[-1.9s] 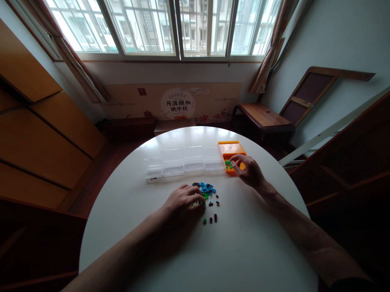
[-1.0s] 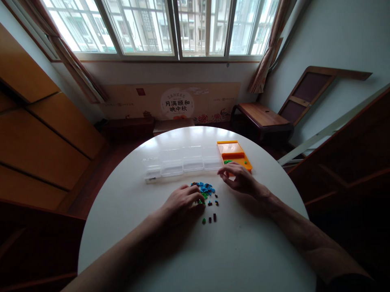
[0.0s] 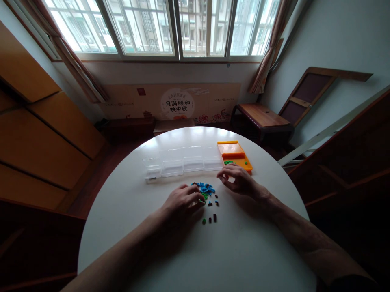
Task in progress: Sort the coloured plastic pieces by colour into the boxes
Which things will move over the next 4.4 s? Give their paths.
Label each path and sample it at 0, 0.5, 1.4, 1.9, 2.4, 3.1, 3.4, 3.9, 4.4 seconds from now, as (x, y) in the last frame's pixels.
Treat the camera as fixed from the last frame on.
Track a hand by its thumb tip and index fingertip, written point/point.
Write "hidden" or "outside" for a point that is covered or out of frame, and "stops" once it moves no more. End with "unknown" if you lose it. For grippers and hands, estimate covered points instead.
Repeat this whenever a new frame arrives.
small green plastic piece: hidden (205, 197) (205, 198) (216, 175) (228, 162) hidden hidden hidden hidden
small green plastic piece: hidden hidden hidden (205, 197) (205, 197) (206, 196) (206, 196) (210, 192) (233, 162)
right hand: (221, 178)/(219, 181) (208, 201)/(205, 197) (212, 197)/(204, 198) (220, 177)/(218, 178) (229, 162)/(228, 162) (211, 200)/(210, 197) (209, 204)/(207, 195) (213, 195)/(211, 193) (233, 162)/(236, 166)

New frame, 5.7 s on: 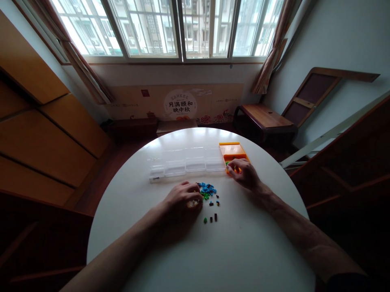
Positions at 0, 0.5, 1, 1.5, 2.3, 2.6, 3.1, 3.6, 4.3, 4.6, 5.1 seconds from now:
small green plastic piece: hidden hidden hidden hidden (209, 189) (210, 189) (231, 165) (233, 164) hidden hidden hidden
left hand: (200, 203)/(201, 202) (201, 205)/(204, 201) (204, 204)/(205, 204) (205, 206)/(205, 206) (210, 191)/(209, 192) (212, 193)/(211, 195) (202, 197)/(202, 196) (198, 201)/(200, 199) (202, 203)/(201, 200) stops
right hand: (228, 168)/(230, 171) (227, 170)/(228, 174) (226, 171)/(228, 176) (225, 171)/(227, 176) (212, 199)/(211, 193) (213, 195)/(211, 194) (231, 167)/(231, 167) (234, 165)/(232, 164) (217, 187)/(217, 189) stops

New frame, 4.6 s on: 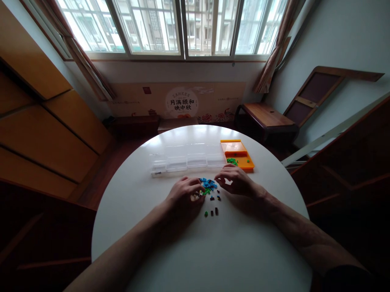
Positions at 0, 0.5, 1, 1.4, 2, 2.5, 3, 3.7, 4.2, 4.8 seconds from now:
small green plastic piece: hidden hidden (200, 194) (208, 191) (231, 162) (231, 161) hidden hidden hidden hidden
small green plastic piece: hidden hidden hidden hidden hidden (202, 194) (205, 184) (208, 187) (233, 160) hidden
left hand: (203, 196)/(204, 194) (204, 194)/(204, 195) (205, 193)/(204, 194) (206, 190)/(204, 191) (205, 191)/(204, 191) (207, 193)/(207, 194) (206, 189)/(207, 187) (207, 192)/(206, 190) (202, 187)/(202, 189) (201, 189)/(201, 190)
right hand: (218, 181)/(217, 183) (218, 182)/(216, 184) (214, 187)/(213, 188) (212, 195)/(211, 192) (231, 162)/(231, 164) (231, 161)/(232, 162) (214, 186)/(214, 185) (212, 189)/(212, 190) (234, 159)/(236, 162) (225, 157)/(224, 156)

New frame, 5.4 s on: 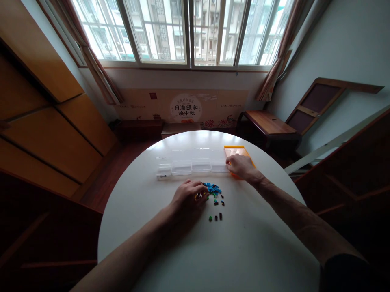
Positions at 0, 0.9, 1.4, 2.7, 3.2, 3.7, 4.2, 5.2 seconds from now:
small green plastic piece: hidden hidden hidden (212, 193) (231, 173) (240, 166) hidden hidden
left hand: (207, 194)/(206, 195) (205, 195)/(206, 195) (209, 196)/(207, 197) (208, 196)/(208, 195) (206, 196)/(206, 195) (207, 193)/(206, 195) (207, 194)/(208, 194) (218, 193)/(216, 195)
right hand: (230, 165)/(229, 166) (232, 170)/(230, 169) (222, 186)/(221, 187) (215, 197)/(215, 197) (233, 173)/(233, 175) (241, 167)/(239, 169) (230, 178)/(228, 181) (219, 197)/(218, 195)

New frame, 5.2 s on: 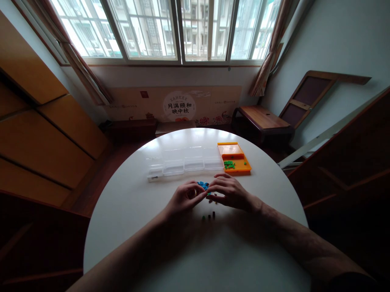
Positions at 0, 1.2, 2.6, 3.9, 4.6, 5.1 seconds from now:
small green plastic piece: (207, 192) (226, 166) (231, 163) hidden hidden hidden
small green plastic piece: hidden hidden hidden (207, 193) (230, 162) hidden
right hand: (209, 198)/(207, 196) (227, 167)/(228, 169) (233, 163)/(233, 164) (210, 198)/(208, 195) (231, 163)/(231, 162) (225, 169)/(223, 168)

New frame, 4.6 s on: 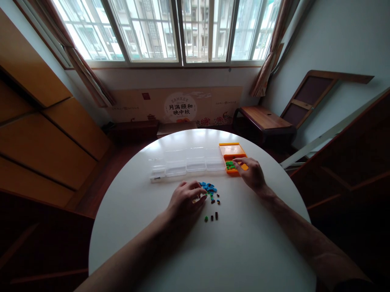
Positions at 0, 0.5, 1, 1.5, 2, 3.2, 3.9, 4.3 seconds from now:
small green plastic piece: hidden hidden (209, 189) (210, 190) (238, 160) hidden hidden hidden
small green plastic piece: hidden hidden hidden hidden hidden hidden (210, 193) (224, 172)
left hand: (205, 196)/(206, 197) (205, 193)/(204, 195) (208, 193)/(207, 193) (207, 193)/(206, 192) (197, 198)/(196, 198) (200, 197)/(200, 199) (212, 195)/(210, 197) (207, 200)/(207, 200)
right hand: (235, 163)/(234, 162) (229, 169)/(226, 168) (212, 197)/(212, 194) (214, 190)/(213, 191) (239, 162)/(240, 162) (228, 172)/(226, 173) (214, 196)/(213, 195) (226, 173)/(225, 174)

